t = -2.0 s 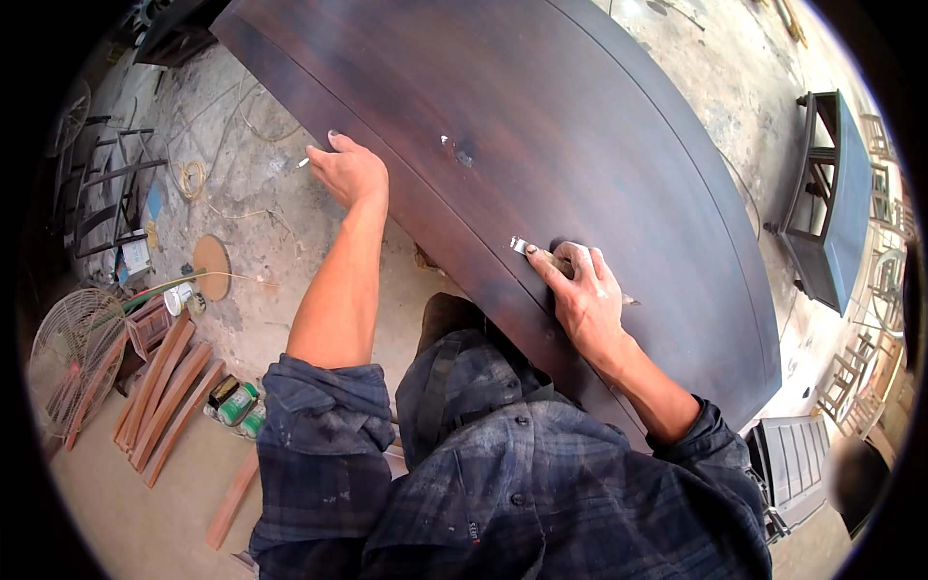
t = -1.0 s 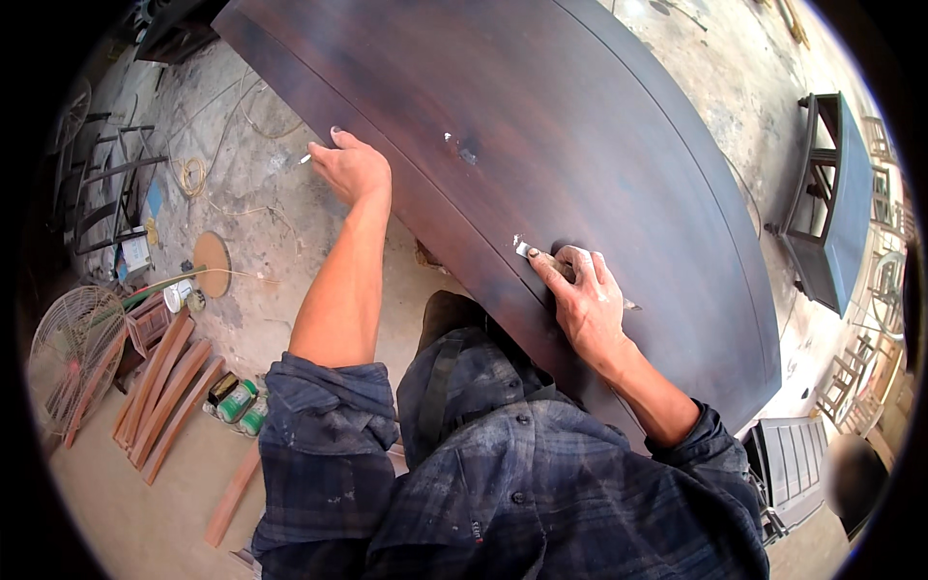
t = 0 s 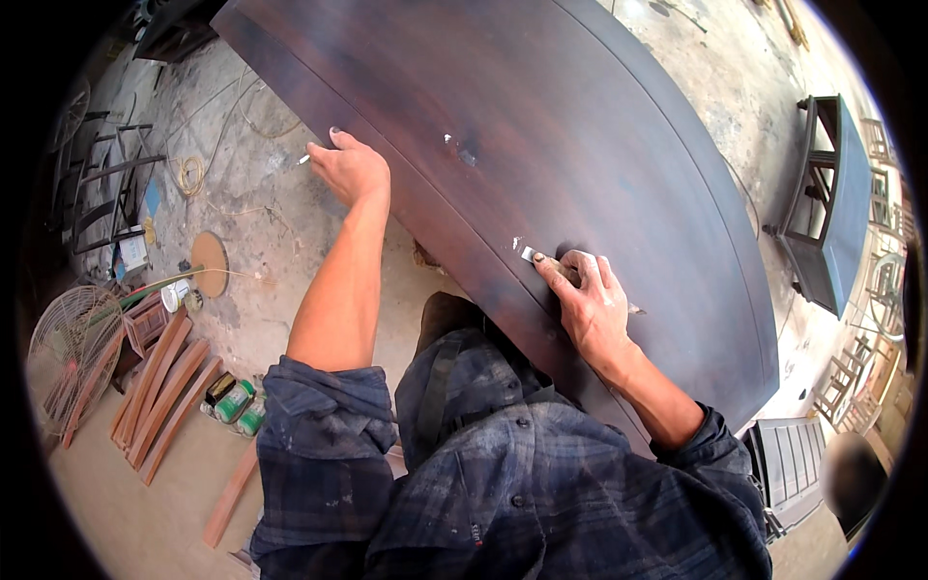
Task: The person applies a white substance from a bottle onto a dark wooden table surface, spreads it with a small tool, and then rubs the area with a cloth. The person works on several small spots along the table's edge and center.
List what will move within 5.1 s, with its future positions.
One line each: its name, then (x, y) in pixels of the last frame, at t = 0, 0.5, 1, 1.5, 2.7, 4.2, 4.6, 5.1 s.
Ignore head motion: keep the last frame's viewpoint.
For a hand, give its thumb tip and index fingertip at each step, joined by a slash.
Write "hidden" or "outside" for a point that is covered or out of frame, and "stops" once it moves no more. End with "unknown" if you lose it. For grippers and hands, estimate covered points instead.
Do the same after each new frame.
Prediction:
small metal scraper blade: (577, 280) (578, 280) (575, 278) (575, 277) (525, 331) (553, 299) stops
lit cigarette: (304, 159) (305, 159) (305, 158) (306, 157) (307, 111) (348, 72) stops
right hand: (568, 285)/(543, 257) (569, 286)/(542, 258) (568, 289)/(541, 258) (566, 287)/(540, 256) (510, 311)/(540, 265) (533, 298)/(538, 258) stops

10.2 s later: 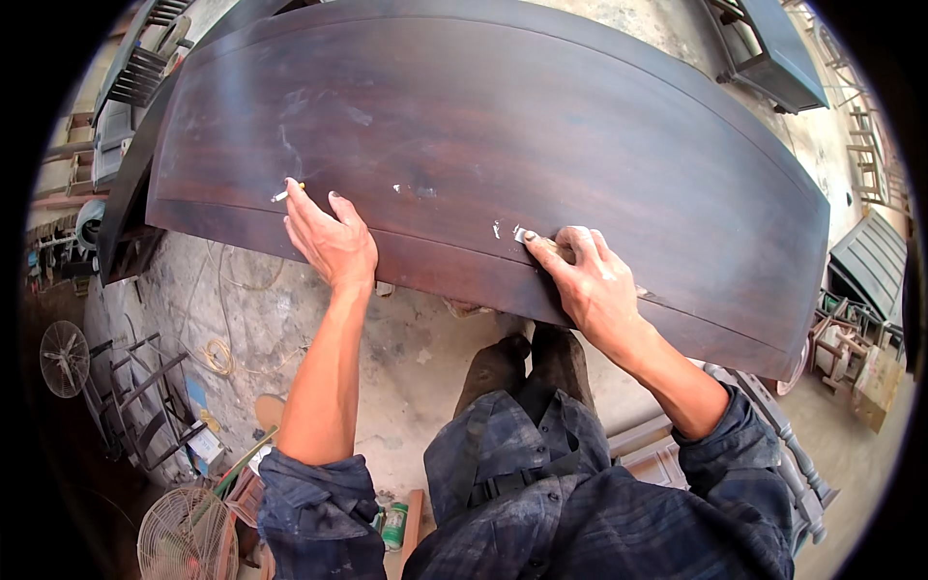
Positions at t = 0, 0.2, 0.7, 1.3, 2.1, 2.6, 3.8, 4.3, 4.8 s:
small metal scraper blade: (577, 261) (587, 273) (539, 308) (603, 318) (666, 291) (660, 282) (654, 277) stops
lit cigarette: (284, 193) (283, 197) (282, 198) (289, 191) (322, 253) (317, 254) (312, 257) stops
left hand: (335, 192)/(288, 179) (334, 194)/(287, 181) (331, 197)/(285, 184) (341, 187)/(293, 175) (367, 225)/(319, 240) (369, 221)/(319, 238) (362, 222)/(312, 241) stops
right hand: (562, 269)/(536, 235) (573, 282)/(549, 246) (516, 301)/(524, 248) (588, 317)/(600, 264) (653, 300)/(624, 289) (648, 291)/(614, 287) stops

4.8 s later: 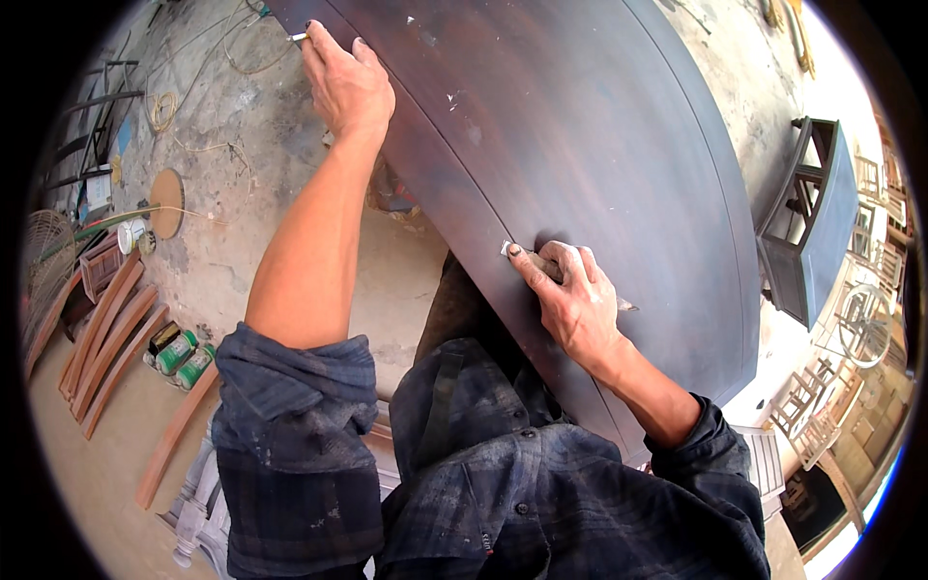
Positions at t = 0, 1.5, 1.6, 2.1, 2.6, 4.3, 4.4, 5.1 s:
small metal scraper blade: (561, 275) (563, 282) (562, 279) (562, 282) (561, 276) (559, 281) (561, 320) (560, 324)
right hand: (553, 286)/(516, 249) (551, 293)/(517, 254) (551, 291)/(516, 253) (552, 293)/(518, 255) (552, 282)/(516, 247) (541, 278)/(521, 240) (529, 307)/(522, 259) (525, 322)/(525, 259)

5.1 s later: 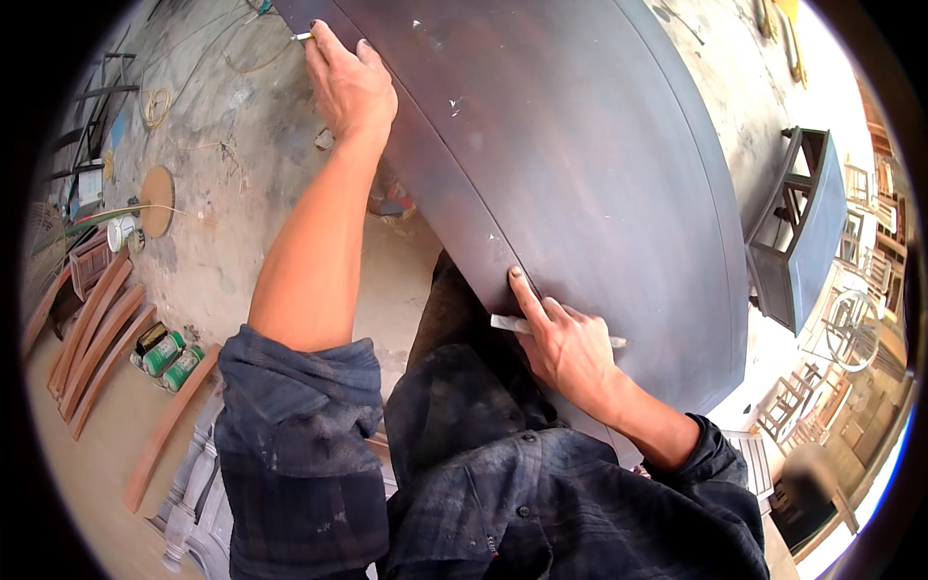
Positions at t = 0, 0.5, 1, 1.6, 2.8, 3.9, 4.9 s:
small metal scraper blade: (554, 331) (557, 295) (556, 283) (554, 287) (542, 264) (511, 123) (505, 118)
lit cigarette: (303, 36) (299, 36) (300, 33) (300, 34) (304, 36) outside outside
left hand: (366, 41)/(316, 25) (362, 40)/(313, 26) (363, 39)/(313, 24) (365, 38)/(315, 22) (368, 41)/(318, 26) outside outside
right hand: (519, 328)/(520, 266) (547, 306)/(518, 269) (546, 300)/(516, 259) (541, 299)/(513, 262) (531, 268)/(503, 235) (497, 135)/(466, 92) (496, 135)/(461, 88)

